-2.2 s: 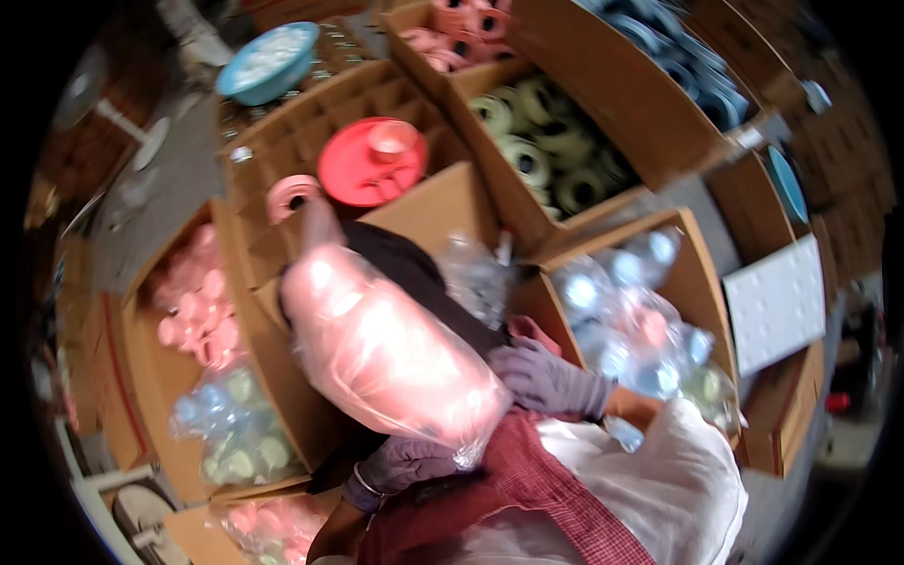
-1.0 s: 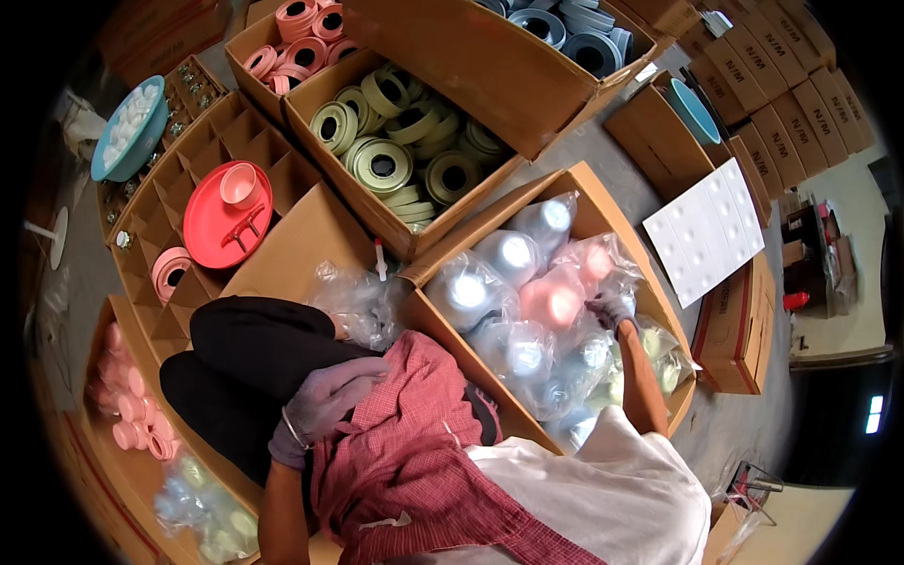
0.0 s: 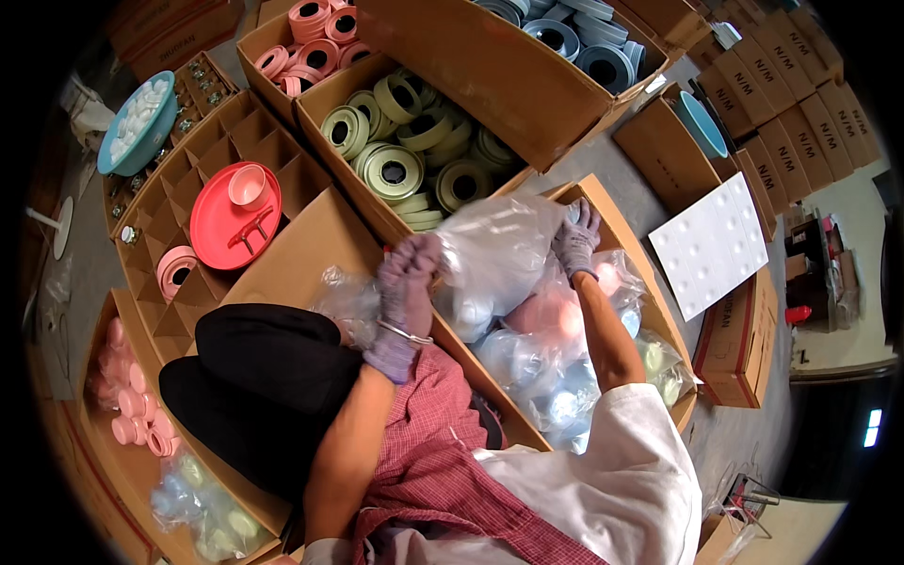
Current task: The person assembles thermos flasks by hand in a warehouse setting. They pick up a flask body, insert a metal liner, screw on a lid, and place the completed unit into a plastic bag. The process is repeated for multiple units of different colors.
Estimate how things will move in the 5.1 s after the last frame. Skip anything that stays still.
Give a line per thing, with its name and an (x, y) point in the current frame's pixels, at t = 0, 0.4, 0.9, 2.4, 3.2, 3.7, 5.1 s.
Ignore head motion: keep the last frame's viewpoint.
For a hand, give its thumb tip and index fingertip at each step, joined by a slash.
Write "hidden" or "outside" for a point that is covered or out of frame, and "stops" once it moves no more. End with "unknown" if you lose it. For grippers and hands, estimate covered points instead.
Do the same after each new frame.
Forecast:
clear plastic wrapping: (490, 254) (466, 276) (494, 272) (313, 272) stops
light blue thermos body: (540, 242) (540, 242) hidden (533, 223) (217, 291) (270, 364) (287, 376)
light blue cup cap: (565, 234) (565, 234) (565, 234) (193, 237) (206, 230) (216, 225) (216, 225)
shiny flask liner with white stopper: (129, 234) (129, 234) (129, 234) (129, 234) (129, 234) (129, 234) (140, 280)
left hand: (432, 255)/(440, 245) (390, 266)/(404, 262) (468, 305)/(456, 256) (219, 225)/(214, 218) (99, 305)/(116, 277) (162, 309)/(149, 302) (94, 341)/(58, 274)
right hand: (549, 242)/(552, 214) (549, 237)/(551, 238) (532, 236)/(531, 238) (548, 240)/(557, 228) (341, 377)/(324, 353) (142, 232)/(134, 220) (221, 261)/(221, 264)

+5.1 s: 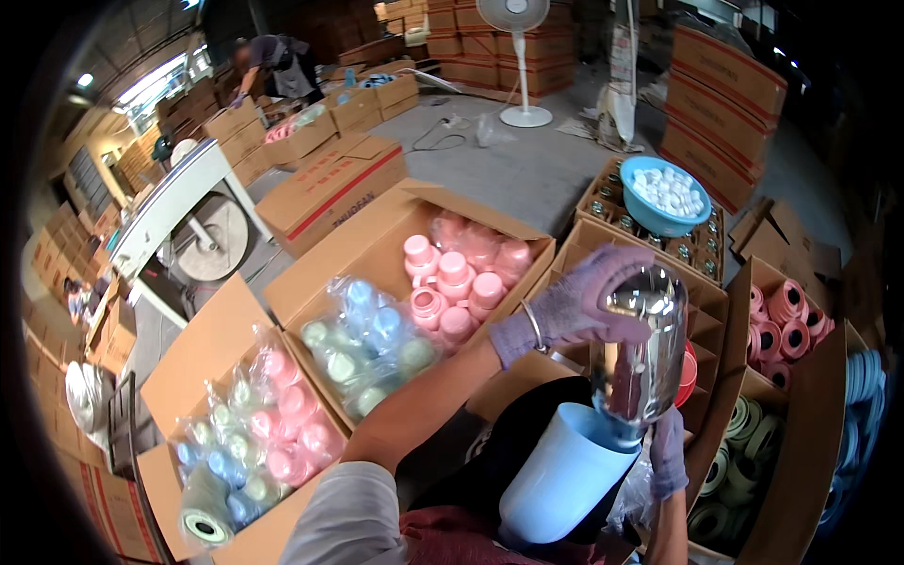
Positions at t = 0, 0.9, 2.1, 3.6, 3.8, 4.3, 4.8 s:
light blue thermos body: (568, 476) (540, 433) (540, 471) (539, 474) (539, 474) (539, 474) (531, 487)
shiny flask liner with white stopper: (638, 346) (595, 432) hidden (567, 434) (567, 434) (567, 434) hidden
light blue thermos base with black plug: hidden hidden hidden (759, 396) (689, 357) (575, 402) (583, 433)
left hand: (632, 351)/(644, 258) (555, 433)/(574, 394) (568, 433)/(572, 422) (708, 404)/(716, 364) (678, 372)/(682, 342) (544, 419)/(569, 380) (555, 453)/(577, 425)
right hand: (656, 408)/(646, 400) (588, 490)/(639, 408) (752, 477)/(763, 460) (788, 410)/(809, 378) (699, 396)/(706, 368) (645, 397)/(636, 379) (622, 433)/(598, 427)

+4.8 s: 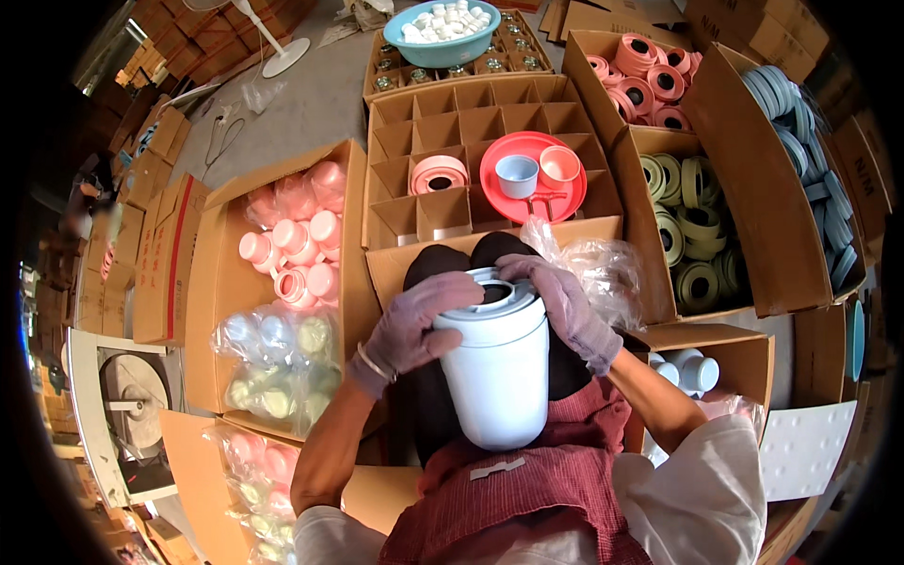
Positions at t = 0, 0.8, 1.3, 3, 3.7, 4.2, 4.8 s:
light blue thermos body: (496, 374) (565, 381) (550, 326) (543, 349) (406, 147) (426, 143) (418, 143)
light blue cup cap: (517, 175) (517, 175) (517, 175) (517, 175) (513, 175) (512, 191) (495, 179)
light blue thermos base with black plug: (489, 298) (656, 374) (649, 351) (647, 342) (354, 77) (364, 80) (351, 92)
left hand: (469, 344)/(476, 294) (532, 406)/(542, 387) (562, 373)/(576, 362) (498, 341)/(503, 323) (425, 191)/(413, 167) (413, 180)/(438, 161) (410, 185)/(442, 168)
right hand: (533, 268)/(506, 277) (648, 331)/(617, 326) (649, 320)/(627, 286) (654, 322)/(626, 271) (512, 198)/(519, 180) (490, 235)/(514, 209) (539, 138)/(546, 126)

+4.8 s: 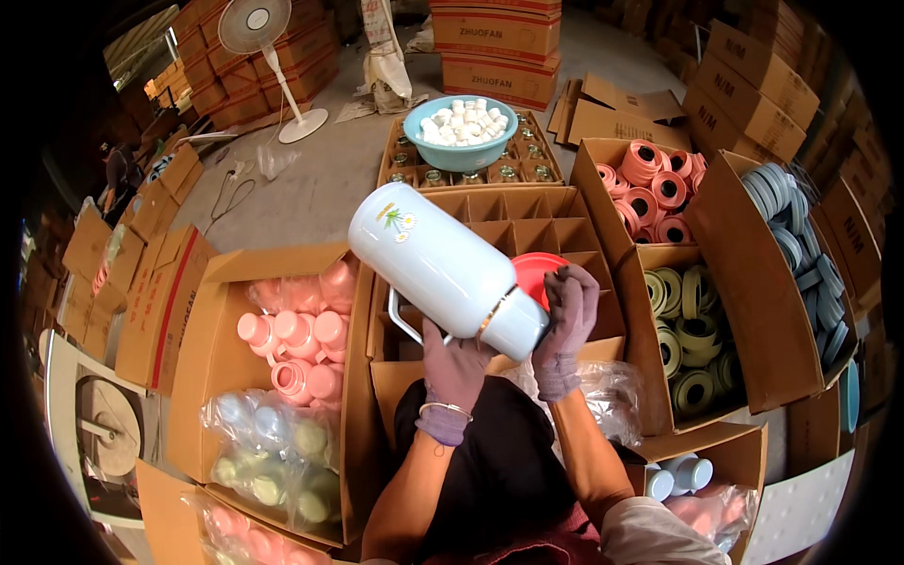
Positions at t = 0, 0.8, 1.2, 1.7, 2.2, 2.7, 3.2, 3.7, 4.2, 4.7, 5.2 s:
light blue thermos body: (434, 263) (440, 262) (435, 249) (392, 454) (396, 445) (412, 454) (448, 442) (417, 452) (426, 473) (442, 453) (496, 498)
light blue cup cap: (517, 325) (513, 334) (498, 365) hidden hidden hidden hidden hidden hidden hidden (448, 395)
light blue thermos base with black plug: (374, 206) (386, 199) (387, 142) (431, 406) (455, 423) (479, 434) (531, 433) (482, 449) (496, 462) (519, 467) (523, 559)
red-handled pronged wrench: (549, 323) (549, 323) (549, 323) (522, 309) (532, 460) (563, 467) (563, 410) (573, 472) (529, 490) (545, 469) (563, 315)
left hand: (428, 315)/(459, 298) (427, 315)/(448, 299) (454, 336)/(426, 306) (336, 443)/(343, 436) (373, 396)/(389, 398) (389, 432)/(398, 412) (362, 418)/(366, 407) (388, 395)/(402, 400) (422, 423)/(418, 426) (367, 386)/(380, 386) (505, 479)/(519, 470)
right hand: (561, 282)/(567, 267) (535, 335)/(524, 315) (524, 338)/(493, 330) (524, 311)/(525, 302) (530, 440)/(521, 439) (558, 456)/(558, 452) (547, 408)/(542, 417) (570, 481)/(564, 484) (561, 494)/(536, 508) (539, 469)/(534, 474) (563, 331)/(567, 321)

